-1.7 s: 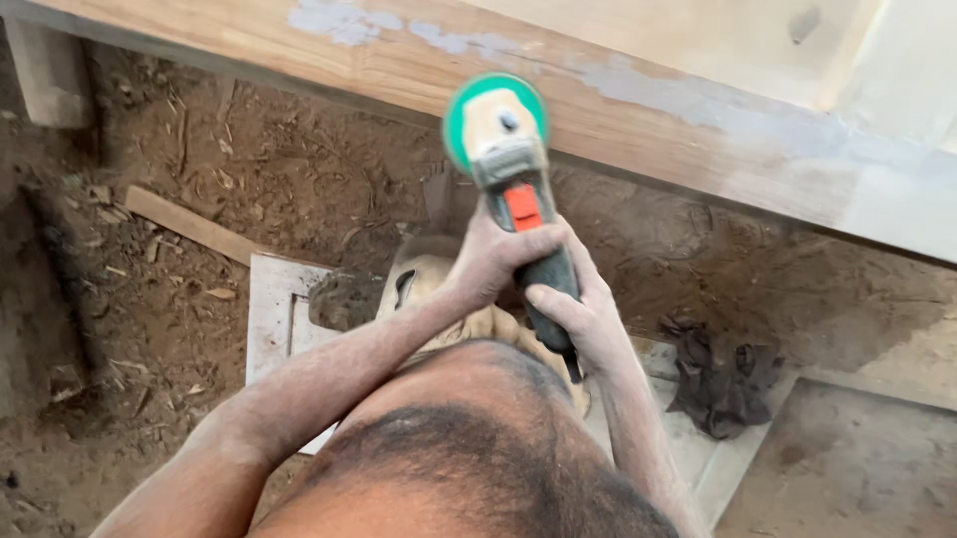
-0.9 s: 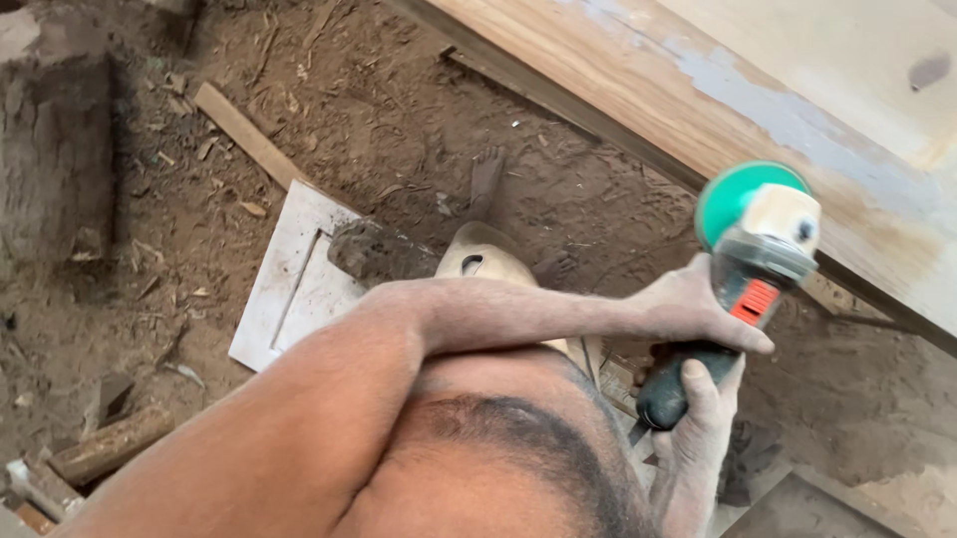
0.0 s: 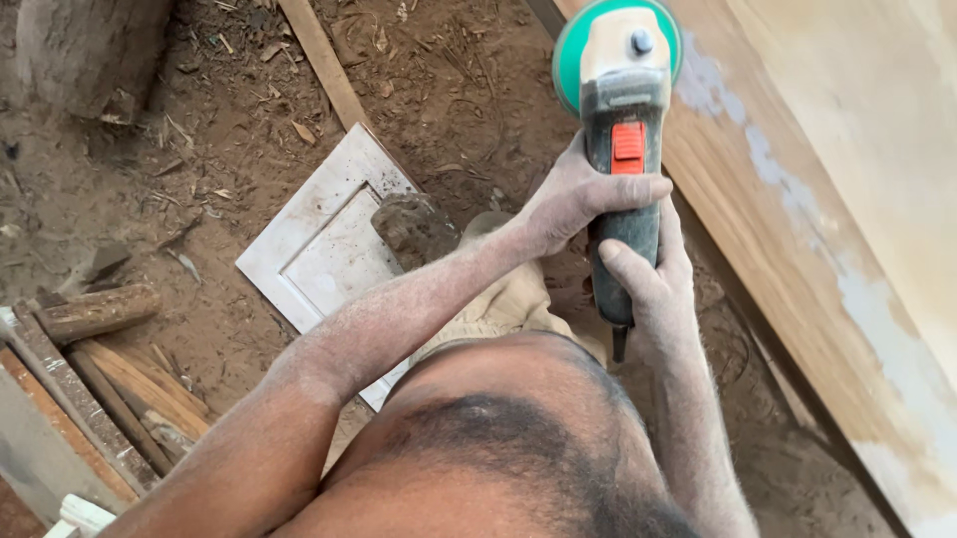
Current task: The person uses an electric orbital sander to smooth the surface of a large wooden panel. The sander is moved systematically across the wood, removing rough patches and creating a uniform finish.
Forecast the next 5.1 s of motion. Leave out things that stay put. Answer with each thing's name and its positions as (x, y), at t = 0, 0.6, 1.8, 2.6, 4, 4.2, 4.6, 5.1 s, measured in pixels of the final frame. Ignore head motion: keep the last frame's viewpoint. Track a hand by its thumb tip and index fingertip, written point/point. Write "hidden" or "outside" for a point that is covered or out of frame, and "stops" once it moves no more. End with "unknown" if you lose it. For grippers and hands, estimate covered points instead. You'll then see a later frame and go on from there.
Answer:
electric sander with green disc and red switch: (627, 149) outside (868, 430) (866, 426) outside outside outside (699, 189)
left hand: (656, 188)/(646, 141) outside (886, 493)/(868, 427) (884, 494)/(859, 417) outside outside (689, 31)/(683, 15) (719, 233)/(705, 170)
right hand: (607, 250)/(645, 180) outside (805, 489)/(828, 446) (796, 481)/(825, 436) outside outside (625, 109)/(666, 46) (648, 270)/(681, 222)

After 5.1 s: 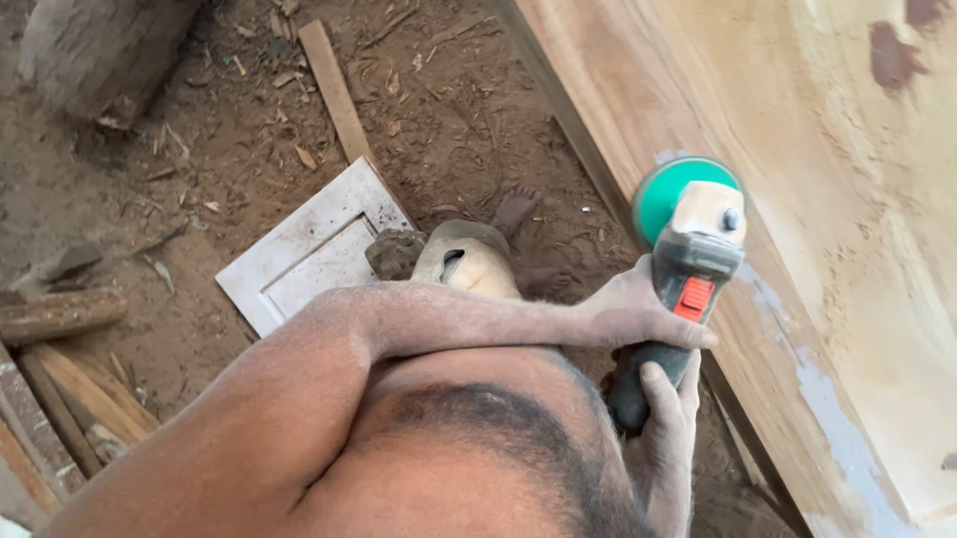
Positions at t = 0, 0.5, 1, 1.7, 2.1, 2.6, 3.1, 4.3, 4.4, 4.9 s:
electric sander with green disc and red switch: (688, 293) (574, 84) outside outside (523, 72) (619, 298) (690, 359) (582, 23) (607, 68) (606, 104)
left hand: (704, 336)/(692, 272) (605, 115)/(595, 84) outside outside (550, 93)/(545, 72) (642, 338)/(631, 280) (699, 407)/(685, 329) (606, 41)/(598, 26) (629, 87)/(619, 61) (634, 128)/(625, 97)
right hand: (644, 362)/(670, 316) (559, 170)/(580, 126) (509, 28)/outside (494, 50)/(517, 5) (518, 155)/(553, 104) (593, 373)/(618, 321) (638, 420)/(666, 376) (559, 99)/(583, 72) (578, 141)/(601, 117) (591, 183)/(620, 145)

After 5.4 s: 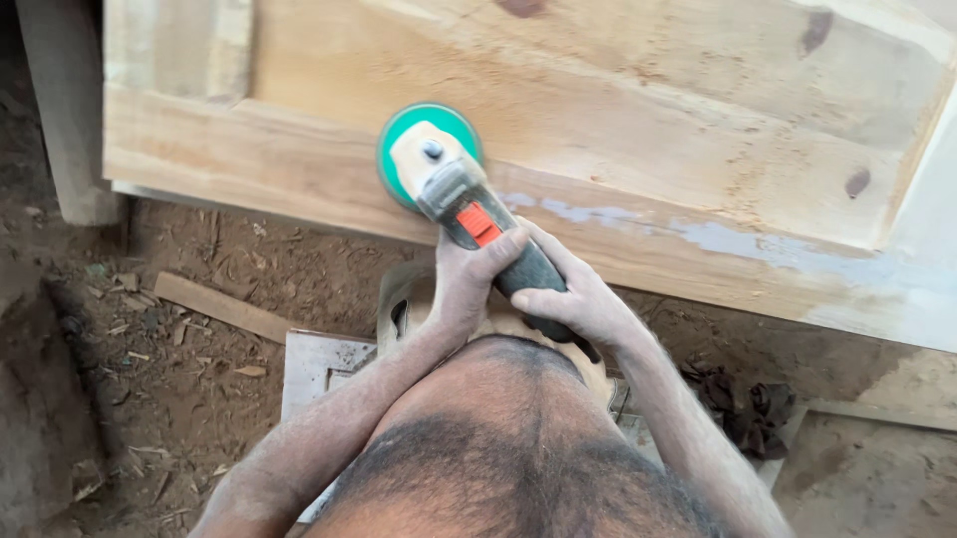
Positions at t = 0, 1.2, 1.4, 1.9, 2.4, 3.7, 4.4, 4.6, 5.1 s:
electric sander with green disc and red switch: (477, 223) (877, 259) (868, 254) (852, 224) (875, 133) (596, 50) (626, 75) (580, 20) (638, 91)
left hand: (516, 235)/(497, 208) (909, 292)/(865, 243) (907, 290)/(859, 239) (887, 257)/(838, 218) (905, 158)/(867, 140) (643, 55)/(604, 44) (670, 87)/(631, 70) (628, 25)/(597, 17) (683, 100)/(613, 83)
right hand: (520, 301)/(516, 221) (858, 325)/(860, 279) (853, 325)/(852, 275) (851, 303)/(847, 246) (861, 207)/(853, 166) (630, 126)/(615, 80) (643, 156)/(630, 119) (606, 102)/(593, 67) (652, 161)/(640, 121)

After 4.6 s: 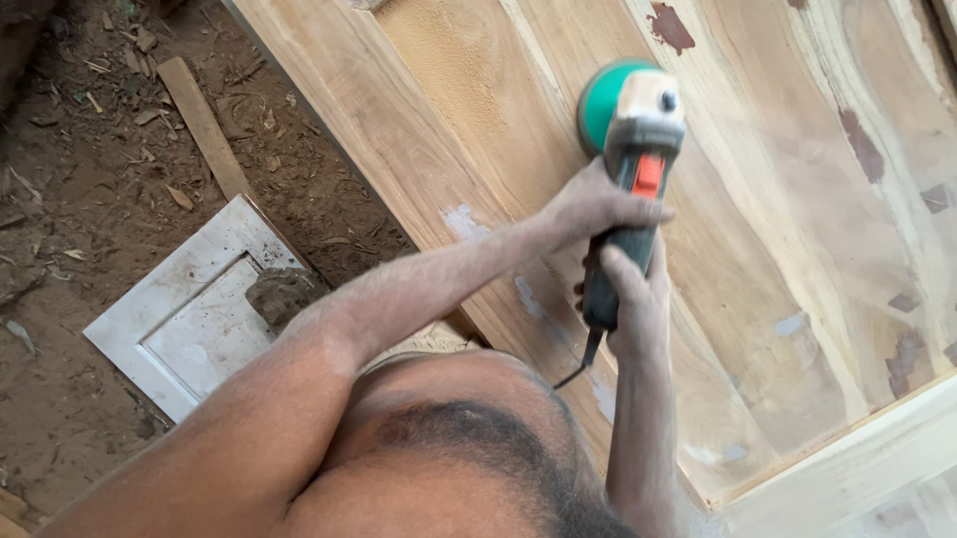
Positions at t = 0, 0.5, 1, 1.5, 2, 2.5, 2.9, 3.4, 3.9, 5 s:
electric sander with green disc and red switch: (640, 182) (640, 263) (676, 101) (692, 141) (717, 145) (634, 206) (727, 320) (849, 467) (921, 441) (915, 410)
left hand: (666, 215)/(654, 189) (662, 297)/(630, 240) (706, 136)/(689, 117) (716, 174)/(695, 152) (744, 182)/(723, 165) (666, 227)/(649, 204) (753, 353)/(730, 325) (863, 502)/(840, 464) (922, 467)/(895, 435) (915, 432)/(889, 406)
right hand: (608, 255)/(623, 220) (606, 322)/(625, 284) (645, 182)/(654, 155) (653, 208)/(663, 184) (679, 216)/(684, 189) (626, 281)/(637, 236) (709, 393)/(731, 337) (808, 501)/(828, 471) (884, 480)/(896, 452) (873, 452)/(894, 424)

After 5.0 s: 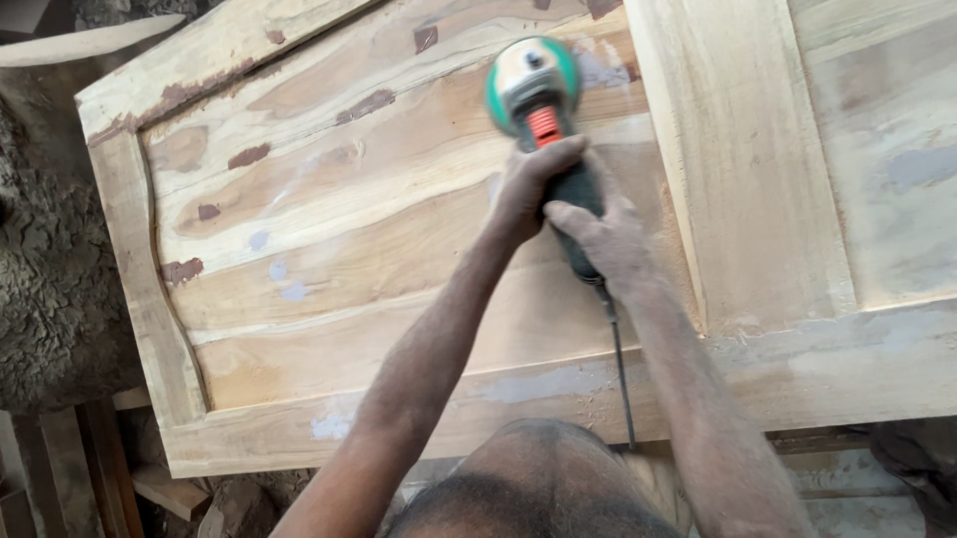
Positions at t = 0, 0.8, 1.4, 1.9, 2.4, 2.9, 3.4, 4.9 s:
electric sander with green disc and red switch: (549, 138) (597, 80) (595, 62) (616, 208) (576, 57) (568, 99) (555, 136) (539, 18)
left hand: (577, 141)/(571, 141) (625, 81)/(617, 81) (628, 65)/(620, 72) (650, 216)/(630, 190) (608, 66)/(605, 72) (597, 101)/(590, 96) (584, 139)/(573, 132) (572, 13)/(575, 25)
right hand: (556, 210)/(581, 147) (599, 151)/(623, 95) (600, 133)/(626, 82) (615, 282)/(642, 223) (575, 133)/(609, 79) (571, 166)/(594, 111) (560, 206)/(584, 153) (545, 82)/(565, 42)

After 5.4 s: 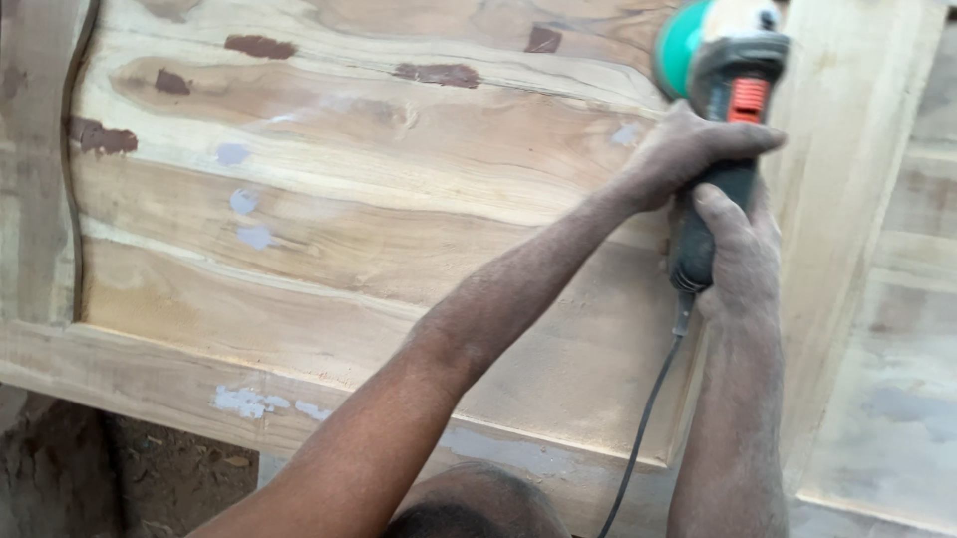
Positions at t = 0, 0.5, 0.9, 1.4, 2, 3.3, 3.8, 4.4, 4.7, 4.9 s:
electric sander with green disc and red switch: (736, 120) (615, 103) (550, 100) (714, 131) (589, 132) (504, 163) (528, 147) (190, 101) (208, 113) (278, 131)
left hand: (771, 138)/(743, 138) (648, 119)/(634, 120) (587, 109)/(577, 110) (753, 151)/(725, 146) (624, 151)/(613, 137) (537, 181)/(535, 160) (570, 171)/(571, 162) (211, 100)/(245, 97) (225, 110)/(251, 105) (300, 132)/(325, 123)
right hand: (705, 189)/(727, 147) (605, 186)/(638, 130) (559, 184)/(589, 124) (687, 211)/(705, 166) (573, 218)/(596, 172) (492, 248)/(521, 202) (508, 235)/(526, 203) (199, 169)/(228, 143) (203, 181)/(240, 150) (264, 205)/(298, 176)

